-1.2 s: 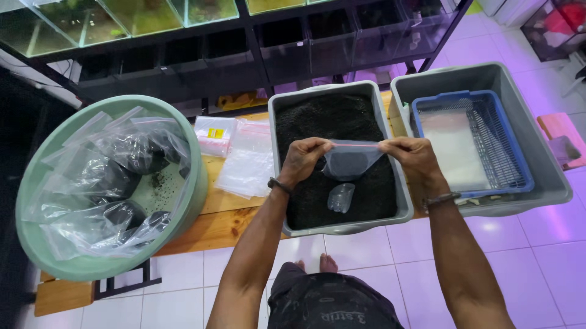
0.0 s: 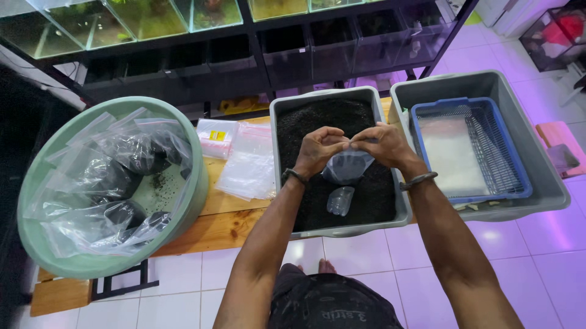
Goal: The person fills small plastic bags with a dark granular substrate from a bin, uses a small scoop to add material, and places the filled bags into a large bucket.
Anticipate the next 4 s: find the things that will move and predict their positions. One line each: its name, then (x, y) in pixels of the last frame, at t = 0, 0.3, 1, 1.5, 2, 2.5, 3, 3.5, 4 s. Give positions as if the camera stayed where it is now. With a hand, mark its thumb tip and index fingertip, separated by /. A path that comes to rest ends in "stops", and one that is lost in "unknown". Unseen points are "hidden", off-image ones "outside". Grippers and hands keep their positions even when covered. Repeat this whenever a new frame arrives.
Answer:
clear zip bag of dark substrate: (348, 164) (347, 166) (347, 160) (350, 159) (350, 159) (349, 153) (317, 139) (200, 148) (97, 177)
left hand: (351, 146)/(345, 132) (349, 147)/(347, 133) (337, 146)/(325, 119) (344, 142)/(342, 132) (343, 142)/(334, 124) (332, 138)/(335, 142) (293, 126)/(297, 131) (161, 142)/(171, 148) (54, 178)/(67, 180)
right hand: (349, 145)/(351, 139) (348, 147)/(349, 142) (352, 142)/(352, 136) (369, 141)/(368, 134) (366, 152)/(369, 146) (370, 135)/(364, 143) (338, 110)/(335, 123) (212, 109)/(218, 123) (107, 138)/(120, 151)

